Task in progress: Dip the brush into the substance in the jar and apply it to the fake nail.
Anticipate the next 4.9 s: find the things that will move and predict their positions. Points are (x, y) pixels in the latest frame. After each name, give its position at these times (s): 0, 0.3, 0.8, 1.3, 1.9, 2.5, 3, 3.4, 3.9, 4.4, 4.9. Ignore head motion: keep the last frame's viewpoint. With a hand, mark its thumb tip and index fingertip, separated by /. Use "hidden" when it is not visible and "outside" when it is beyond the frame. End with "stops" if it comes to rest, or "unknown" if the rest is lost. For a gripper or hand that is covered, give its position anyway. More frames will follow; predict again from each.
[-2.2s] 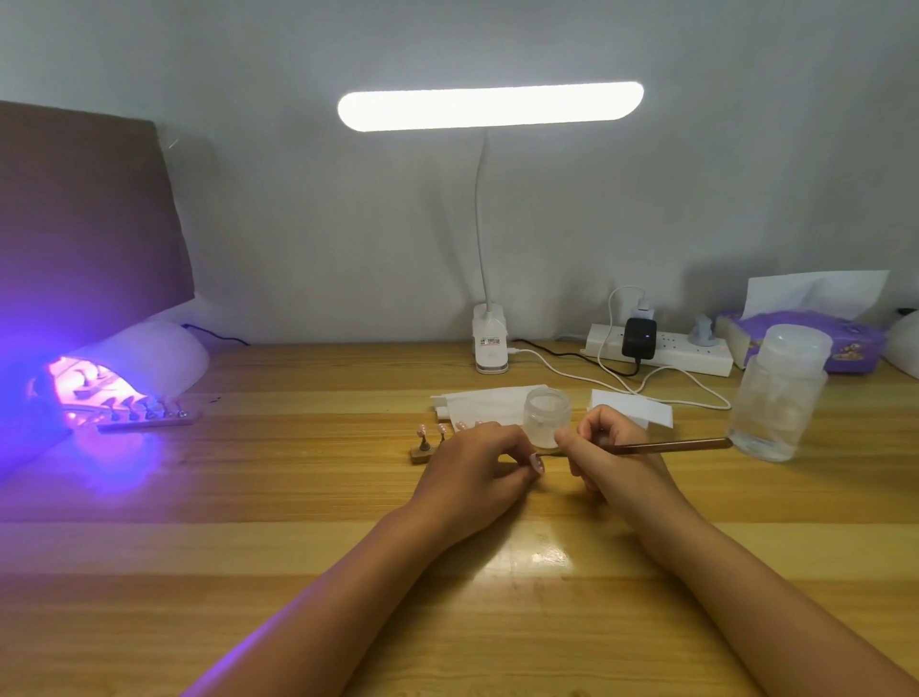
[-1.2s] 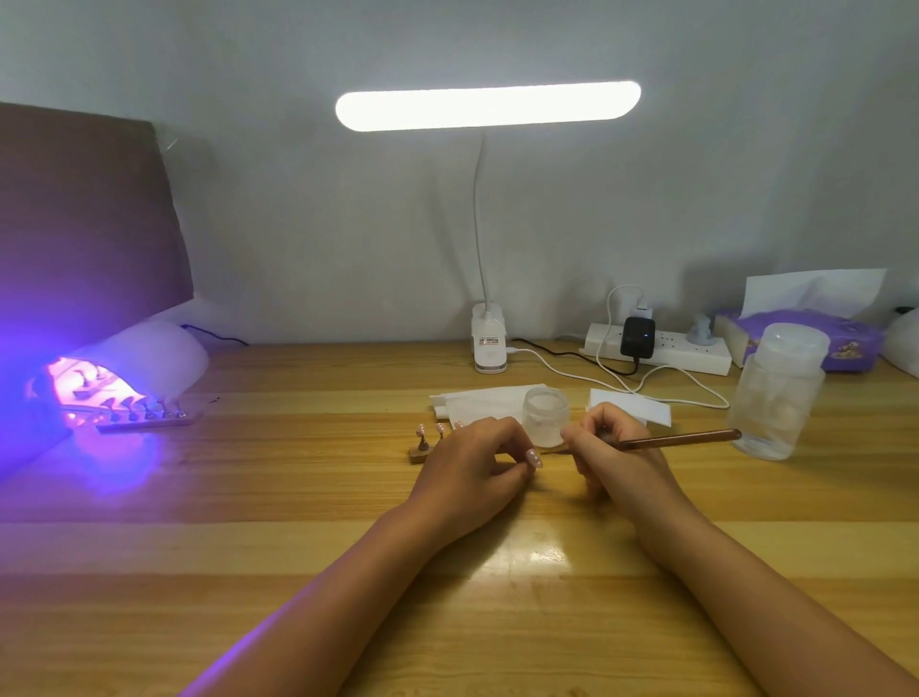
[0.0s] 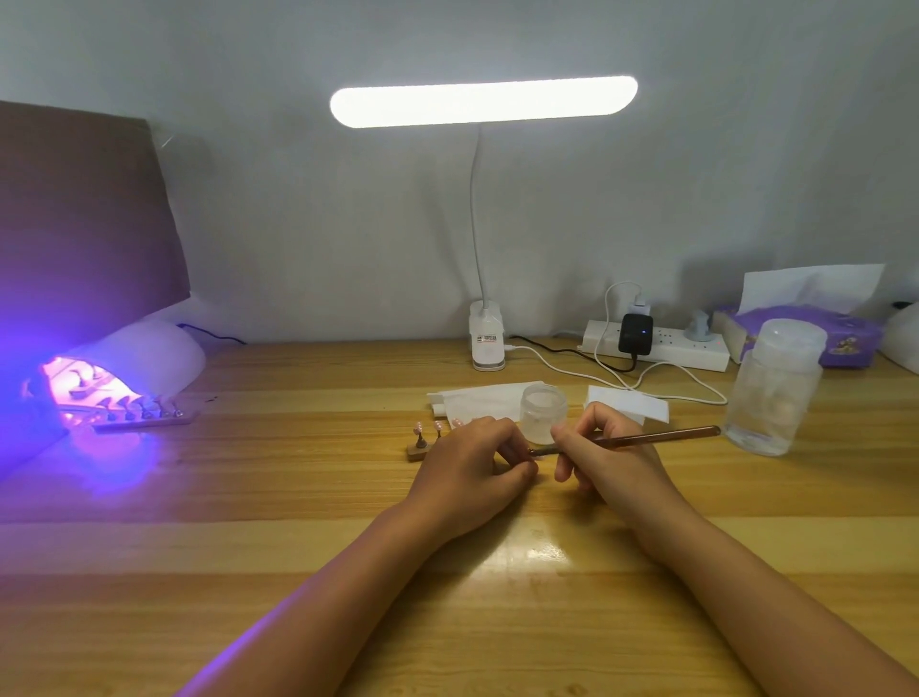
right hand: (549, 425)/(562, 443) (554, 434)/(565, 444) (561, 434)/(572, 443) (556, 428)/(564, 439) (540, 432)/(554, 443) (545, 448)/(554, 454) (536, 441)/(552, 442) (535, 449)/(549, 441) (543, 436)/(554, 438) (540, 446)/(551, 439) (539, 434)/(550, 432)

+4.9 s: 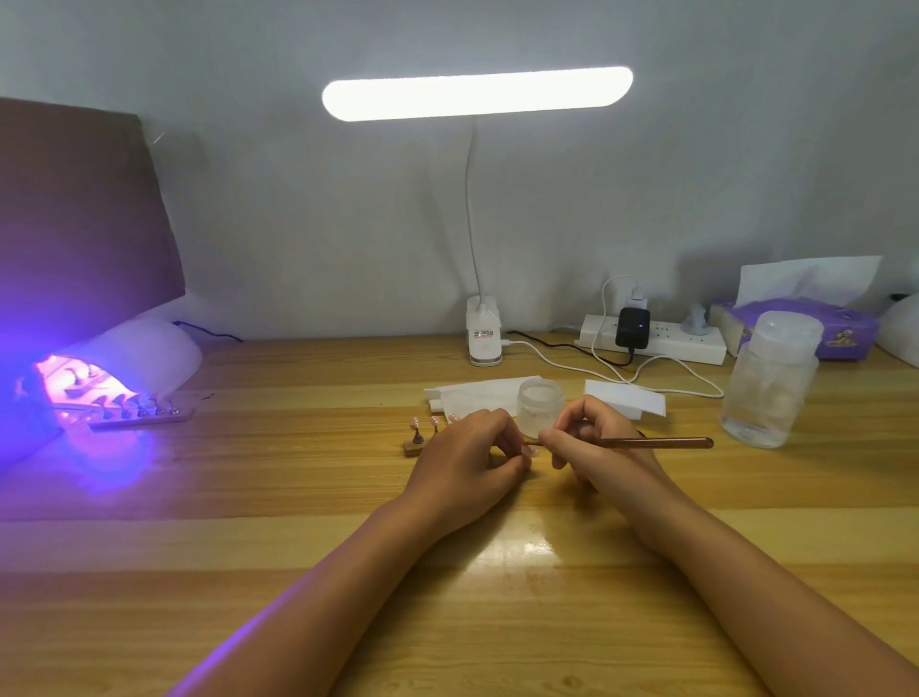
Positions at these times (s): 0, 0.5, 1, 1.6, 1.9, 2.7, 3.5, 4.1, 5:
pink fake nail on metal stand: (528, 451) (528, 451) (524, 452) (529, 451) (523, 452) (526, 449) (523, 449) (523, 448) (479, 398)
left hand: (530, 457)/(523, 451) (531, 458)/(524, 452) (531, 459)/(523, 450) (534, 455)/(525, 451) (530, 458)/(525, 450) (530, 455)/(524, 447) (529, 456)/(524, 446) (527, 456)/(523, 448) (485, 394)/(480, 398)
right hand: (536, 428)/(546, 427) (546, 441)/(548, 435) (542, 415)/(555, 425) (548, 414)/(559, 418) (542, 426)/(549, 428) (556, 416)/(564, 418) (545, 415)/(551, 417) (542, 420)/(548, 420) (544, 406)/(558, 415)

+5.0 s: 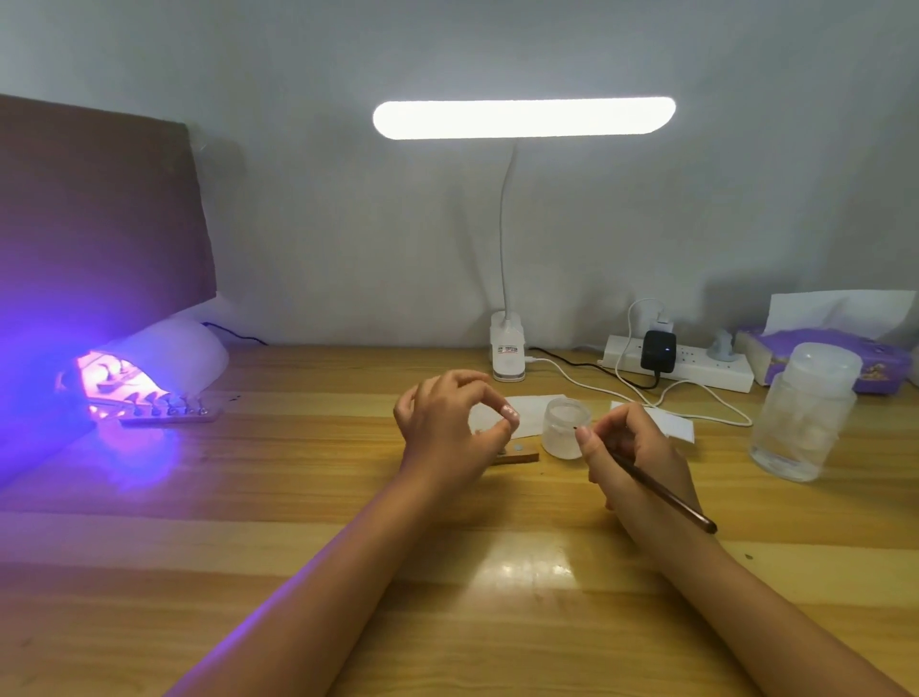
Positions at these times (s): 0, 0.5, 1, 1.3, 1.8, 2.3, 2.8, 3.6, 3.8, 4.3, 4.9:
thin brown nail brush: (643, 479) (650, 482) (644, 481) (647, 482) (651, 471) (581, 449) (528, 436) (581, 426) stops
small translucent gel jar: (566, 428) (566, 428) (566, 428) (566, 428) (566, 428) (566, 428) (566, 428) (575, 429) (598, 427) (627, 450) (647, 454)
black round jar lid: hidden hidden hidden hidden hidden (661, 465) (661, 465) (649, 469) (654, 450) (664, 433) (683, 447)
wooden holder with fake nails: (505, 460) (505, 460) (505, 460) (505, 460) (536, 464) (490, 464) (446, 478) (433, 470) stops
pink fake nail on metal stand: (510, 415) (519, 434) (522, 441) (522, 441) (522, 441) (519, 446) (480, 456) (473, 447) stops
left hand: (515, 412)/(510, 415) (525, 428)/(515, 431) (519, 424)/(514, 430) (519, 433)/(513, 430) (532, 432)/(523, 433) (484, 472)/(483, 438) (425, 487)/(434, 460) (607, 443)/(552, 387) (616, 437)/(577, 391) (656, 483)/(632, 416) (659, 484)/(644, 423)
right hand: (576, 427)/(589, 437) (569, 432)/(581, 443) (570, 430)/(580, 442) (570, 431)/(582, 442) (588, 416)/(574, 424) (557, 457)/(542, 420) (536, 478)/(521, 444) (615, 479)/(651, 451) (625, 461)/(653, 427) (650, 458)/(643, 410) (666, 413)/(649, 439)

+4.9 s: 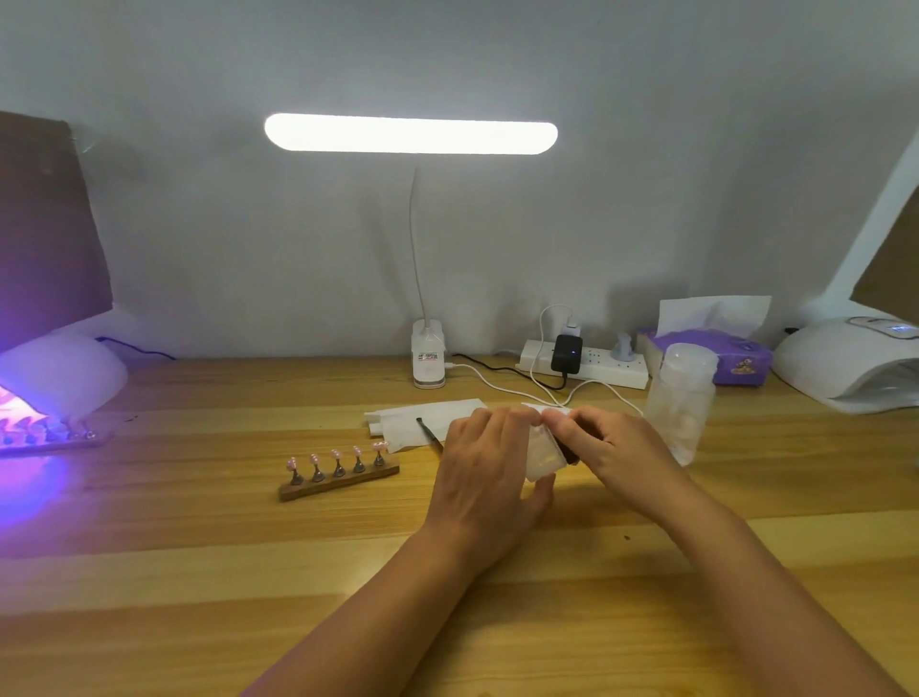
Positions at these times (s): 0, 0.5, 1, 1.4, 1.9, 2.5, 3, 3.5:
small translucent gel jar: (543, 451) (540, 454) (535, 454) (521, 456) (537, 458) stops
black round jar lid: (566, 443) (556, 444) (545, 434) (520, 434) (541, 431) stops
wooden holder with fake nails: (339, 480) (339, 480) (339, 480) (339, 480) (339, 480) (340, 482) (338, 487) (352, 496)
pink fake nail on metal stand: (379, 454) (379, 454) (379, 454) (379, 454) (379, 454) (378, 451) (347, 440) (347, 452)
left hand: (552, 479)/(537, 422) (564, 474)/(542, 414) (567, 474)/(533, 400) (542, 465)/(507, 387) (512, 415)/(474, 344) (339, 426)/(326, 455) (323, 422)/(317, 447) (311, 422)/(311, 438)
right hand: (550, 413)/(546, 437) (545, 412)/(552, 444) (539, 421)/(549, 436) (502, 446)/(526, 419) (527, 433)/(546, 407) (345, 555)/(402, 441) (285, 541)/(372, 412) (312, 555)/(365, 414)

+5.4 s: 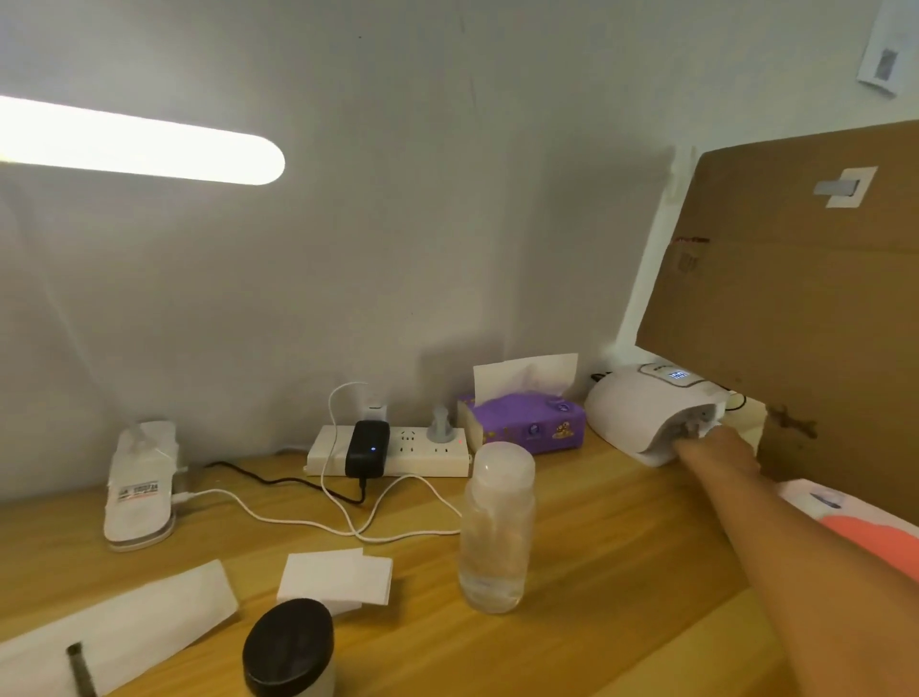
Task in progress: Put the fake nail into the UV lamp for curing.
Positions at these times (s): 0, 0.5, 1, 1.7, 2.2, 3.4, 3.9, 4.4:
thin brown nail brush: (82, 673) (82, 673) (82, 673) (82, 673) (82, 673) (196, 683) (187, 648) (155, 628)

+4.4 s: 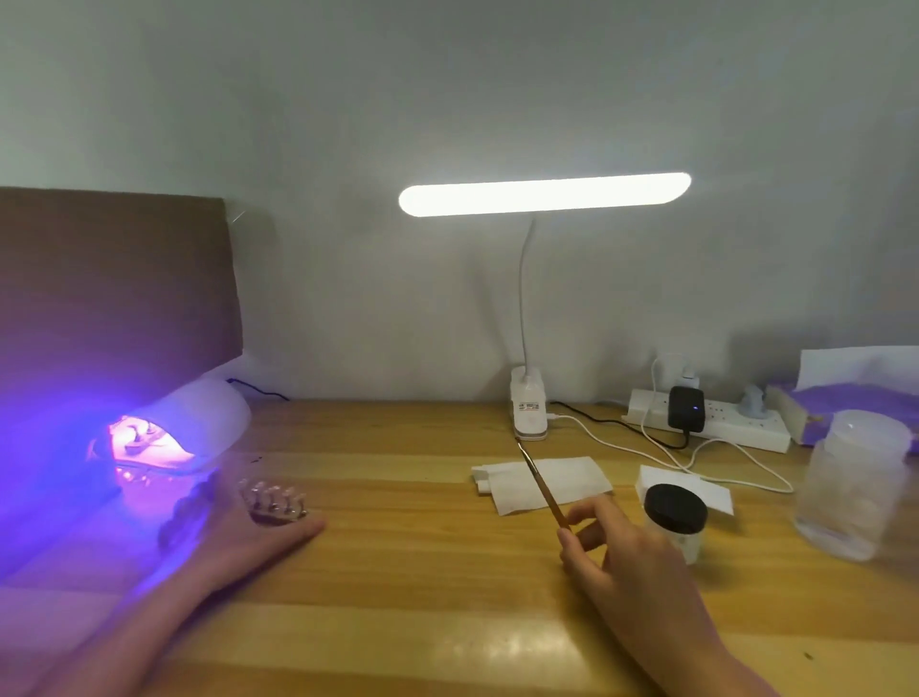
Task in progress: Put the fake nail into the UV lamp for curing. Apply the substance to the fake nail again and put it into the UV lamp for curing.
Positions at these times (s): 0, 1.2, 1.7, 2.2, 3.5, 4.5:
thin brown nail brush: (549, 496) (686, 478) (658, 475) (605, 489) (696, 479) (644, 509)
small translucent gel jar: (678, 540) (659, 529) (639, 599) (595, 595) (577, 570) (594, 587)
black round jar lid: (675, 507) (665, 506) (669, 567) (637, 575) (659, 542) (643, 558)
wooden holder with fake nails: (270, 512) (553, 587) (549, 576) stops
left hand: (346, 521)/(271, 480) (547, 565)/(494, 540) (574, 585)/(514, 508) (634, 635)/(601, 556) (612, 617)/(572, 544) (609, 626)/(583, 532)
right hand: (548, 535)/(555, 517) (645, 525)/(672, 492) (616, 551)/(646, 507) (594, 561)/(602, 540) (635, 549)/(659, 493) (585, 628)/(605, 512)

